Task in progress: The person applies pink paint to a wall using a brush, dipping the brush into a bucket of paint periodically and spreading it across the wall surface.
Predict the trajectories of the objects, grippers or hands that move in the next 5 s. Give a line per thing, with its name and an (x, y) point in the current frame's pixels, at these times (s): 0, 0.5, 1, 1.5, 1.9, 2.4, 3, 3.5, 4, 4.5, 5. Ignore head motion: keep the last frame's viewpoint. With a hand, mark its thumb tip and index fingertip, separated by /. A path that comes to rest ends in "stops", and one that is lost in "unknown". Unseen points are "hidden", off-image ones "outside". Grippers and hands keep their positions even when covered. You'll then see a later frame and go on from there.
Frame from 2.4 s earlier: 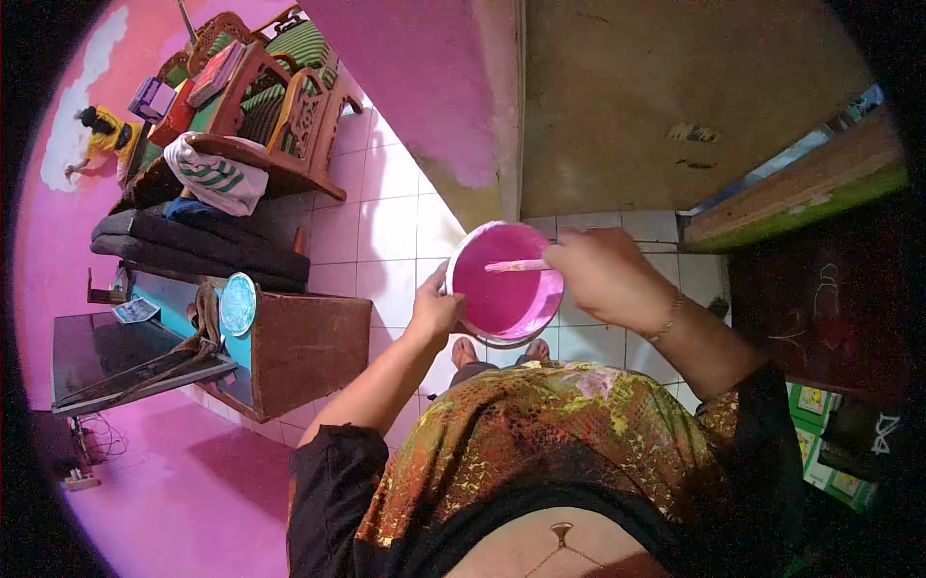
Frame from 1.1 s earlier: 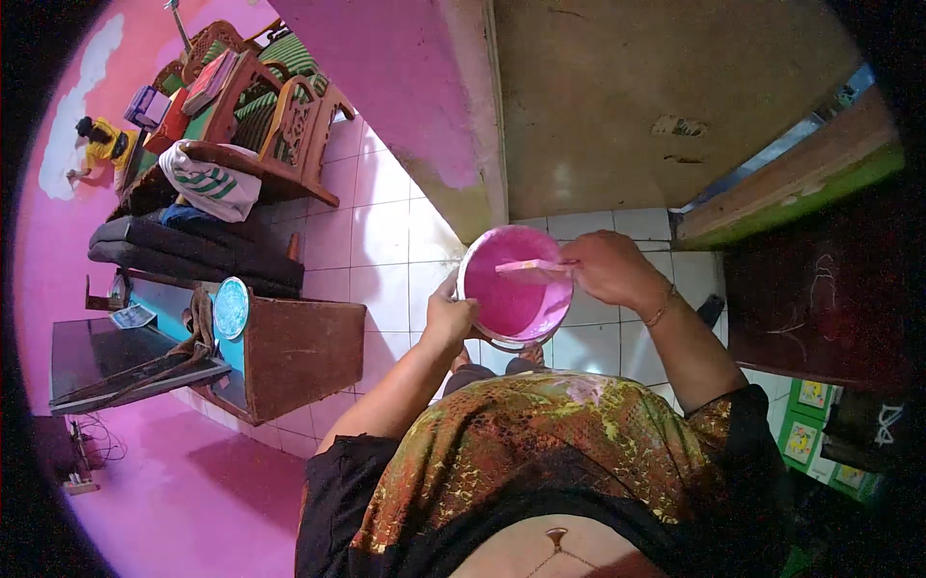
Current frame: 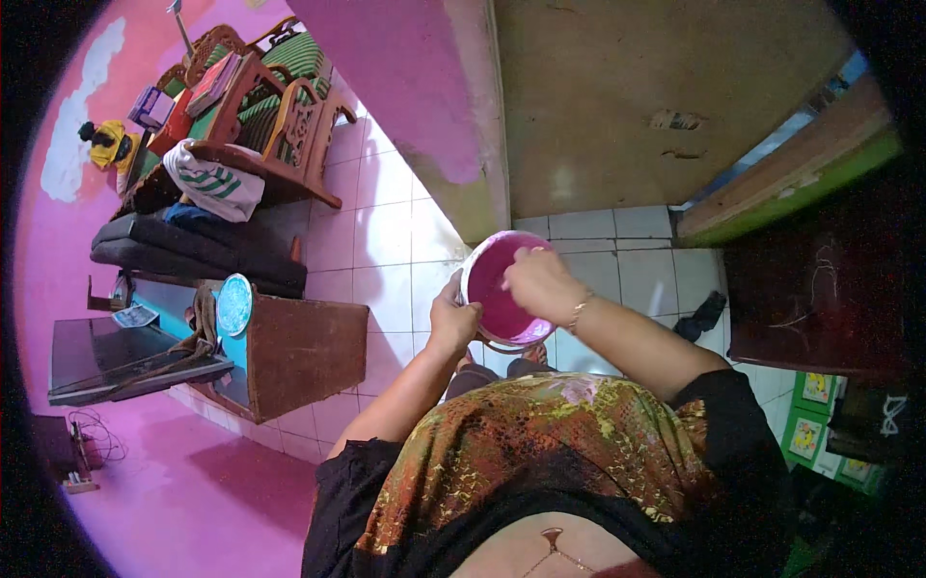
white bucket of pink paint: (506, 293) (502, 291) (463, 274) (452, 277) (447, 272) (447, 264) (451, 267) (443, 271) (432, 256) (422, 267) (407, 269)
paintbrush with red-tipped wooden handle: (512, 277) (512, 282) (536, 229) (468, 249) (458, 249) (457, 257) (479, 272) (467, 275) (447, 135) outside outside
left hand: (478, 310)/(471, 271) (468, 310)/(455, 272) (430, 303)/(417, 274) (421, 285)/(408, 246) (414, 283)/(411, 243) (408, 278)/(406, 245) (411, 282)/(403, 249) (402, 283)/(391, 253) (398, 272)/(385, 247) (387, 280)/(378, 254) (378, 285)/(371, 258)
right hand: (515, 289)/(522, 284) (530, 284)/(528, 276) (581, 242)/(562, 231) (457, 279)/(462, 274) (444, 274)/(450, 273) (486, 267)/(479, 263) (499, 279)/(498, 273) (479, 284)/(481, 280) (477, 185)/(463, 147) (434, 33)/outside (443, 61)/outside

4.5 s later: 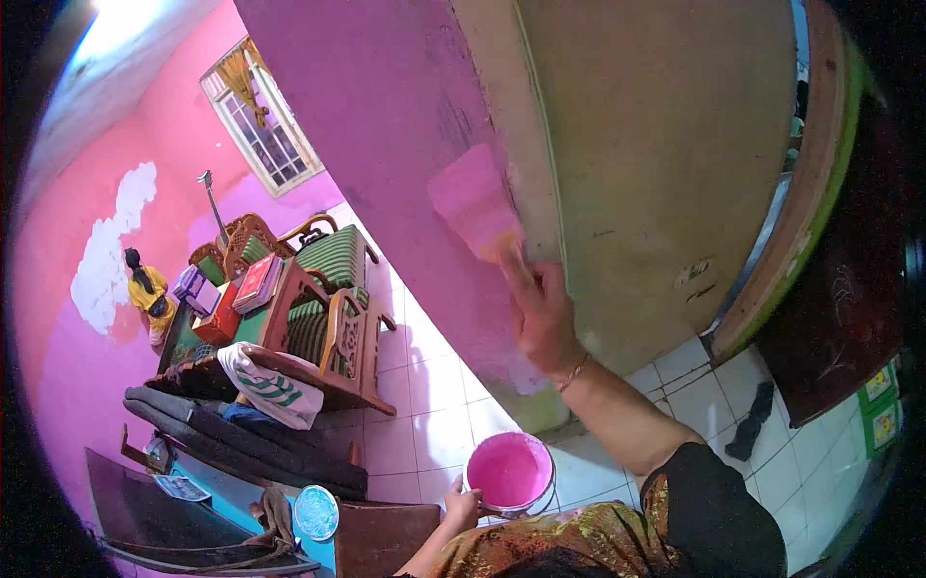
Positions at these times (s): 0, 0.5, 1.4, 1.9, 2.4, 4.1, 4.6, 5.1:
white bucket of pink paint: (509, 474) (495, 477) (464, 488) (454, 496) (446, 498) (451, 492) stops
paintbrush with red-tipped wooden handle: (499, 243) (524, 277) (528, 277) (542, 386) (457, 220) (547, 383) (484, 179) (530, 385)
left hand: (479, 490)/(464, 468) (469, 495)/(458, 472) (441, 505)/(437, 489) (432, 510)/(428, 499) (426, 509)/(423, 499) (431, 508)/(427, 499) stops
right hand: (522, 296)/(507, 251) (548, 335)/(533, 288) (539, 334)/(531, 286) (554, 414)/(545, 388) (482, 291)/(468, 242) (556, 406)/(536, 390) (545, 251)/(525, 222) (539, 399)/(534, 396)

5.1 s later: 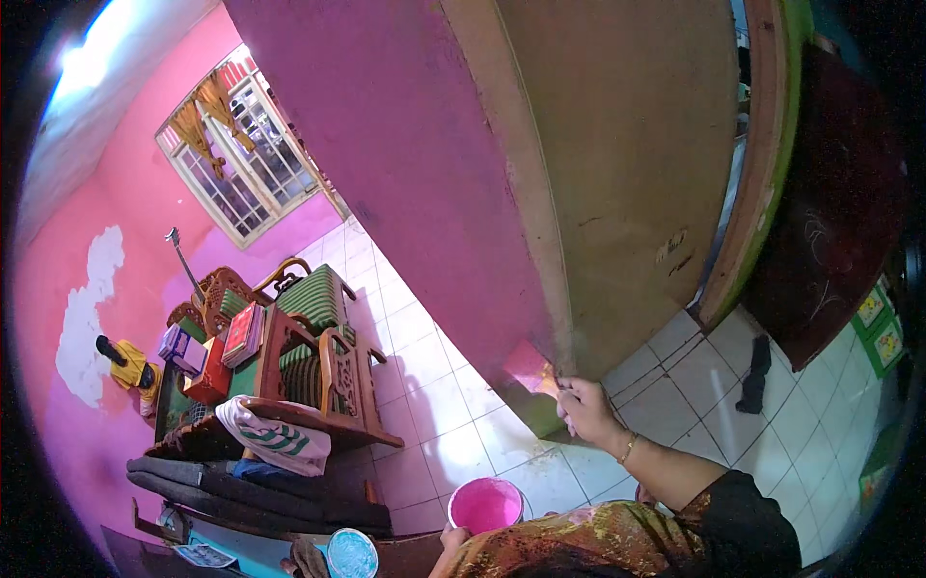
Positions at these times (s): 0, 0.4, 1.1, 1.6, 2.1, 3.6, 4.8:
white bucket of pink paint: (485, 507) (484, 505) (495, 503) (539, 499) (598, 481) (584, 450) (580, 444)
paintbrush with red-tipped wooden handle: (544, 379) (484, 150) (577, 401) (618, 378) (615, 389) (605, 425) (594, 419)
left hand: (467, 528)/(460, 521) (464, 523)/(459, 515) (475, 527)/(468, 514) (522, 523)/(507, 510) (583, 506)/(567, 498) (567, 465)/(558, 454) (561, 453)/(551, 445)
right hand: (556, 389)/(550, 388) (533, 214)/(517, 175) (593, 422)/(578, 408) (643, 396)/(632, 382) (643, 400)/(631, 388) (620, 413)/(616, 413) (601, 428)/(596, 420)

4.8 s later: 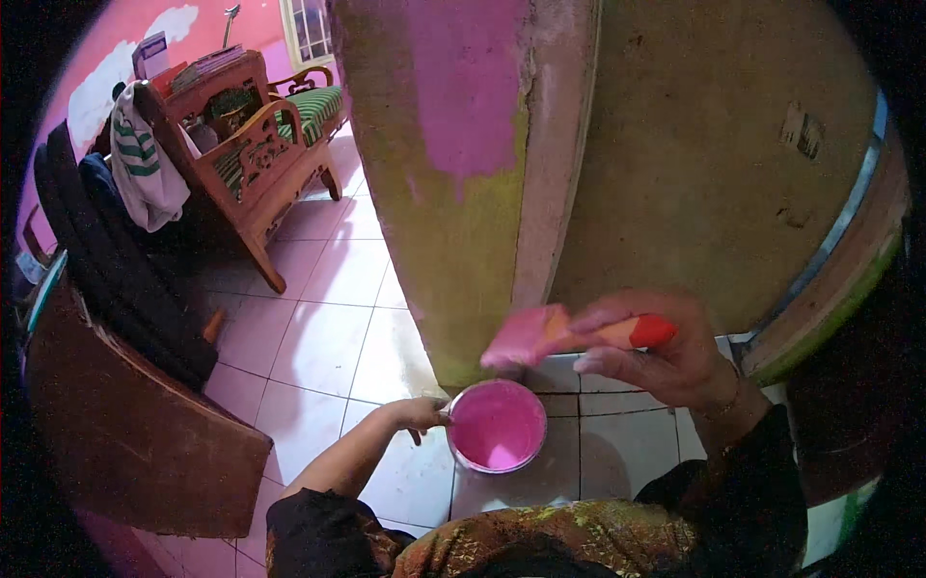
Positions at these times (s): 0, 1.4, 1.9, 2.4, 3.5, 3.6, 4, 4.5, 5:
paintbrush with red-tipped wooden handle: (572, 334) hidden (457, 284) (657, 350) (719, 336) (719, 336) (732, 344) (713, 356) (610, 381)

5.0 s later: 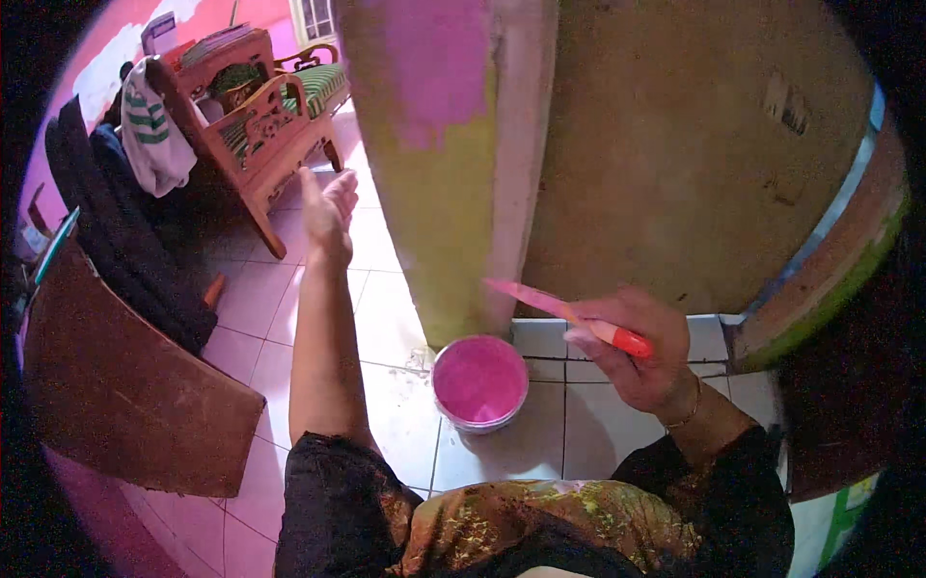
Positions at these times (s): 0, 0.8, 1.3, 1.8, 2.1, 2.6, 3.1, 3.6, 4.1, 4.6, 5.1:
paintbrush with red-tipped wooden handle: (564, 312) outside (454, 284) outside (445, 271) (426, 277) (406, 283) (559, 204) (710, 253) (763, 248) (778, 254)
left hand: (299, 172)/(352, 176) (273, 181)/(329, 179) (252, 183)/(308, 177) (261, 177)/(319, 172) (245, 182)/(303, 174) (249, 177)/(308, 168) (225, 182)/(283, 166) (187, 173)/(251, 140) (204, 180)/(251, 162) (227, 159)/(293, 154) (228, 152)/(298, 158)
right hand: (575, 339)/(577, 313) outside (460, 296)/(444, 280) (474, 19)/(459, 6) (460, 302)/(441, 290) outside (424, 294)/(421, 293) (564, 217)/(562, 202) (724, 258)/(717, 249) (782, 253)/(775, 247) (795, 260)/(789, 254)

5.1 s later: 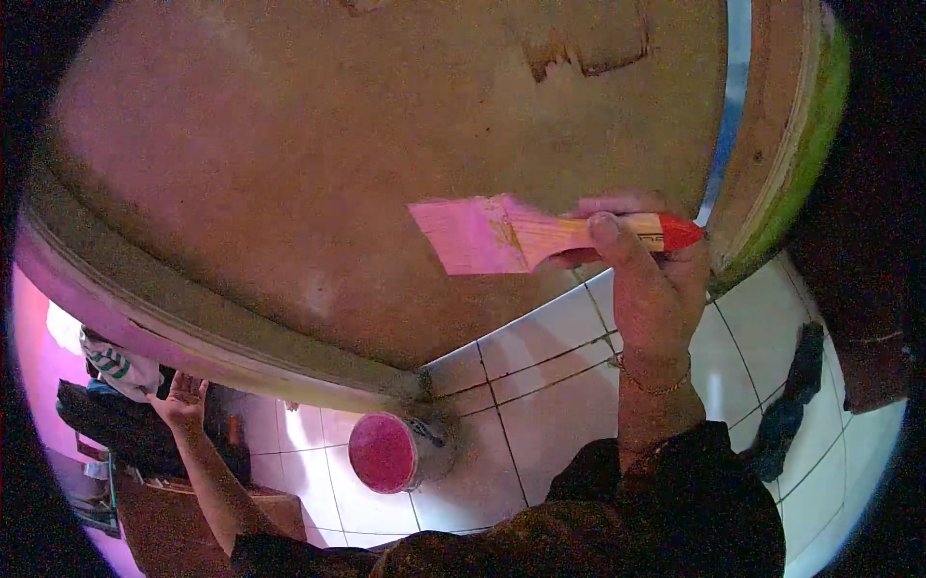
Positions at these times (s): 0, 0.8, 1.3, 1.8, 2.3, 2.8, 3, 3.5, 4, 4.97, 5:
paintbrush with red-tipped wooden handle: (543, 236) (618, 198) (578, 230) (391, 379) (359, 454) (404, 453) (416, 452) (415, 454) (405, 460) (220, 397) (198, 397)
left hand: (147, 391)/(181, 366) (150, 377)/(182, 353) (160, 368)/(186, 344) (161, 359)/(188, 342) (158, 350)/(189, 329) (154, 373)/(187, 350) (151, 370)/(185, 348) (151, 369)/(186, 347) (152, 370)/(185, 351) (160, 360)/(196, 338) (160, 360)/(196, 338)
right hand: (599, 219)/(593, 205) (682, 180)/(679, 170) (651, 209)/(637, 185) (396, 362)/(406, 348) (368, 458)/(363, 449) (408, 454)/(406, 450) (418, 453)/(415, 451) (421, 453)/(418, 453) (407, 465)/(404, 458) (249, 432)/(235, 420) (225, 430)/(212, 414)

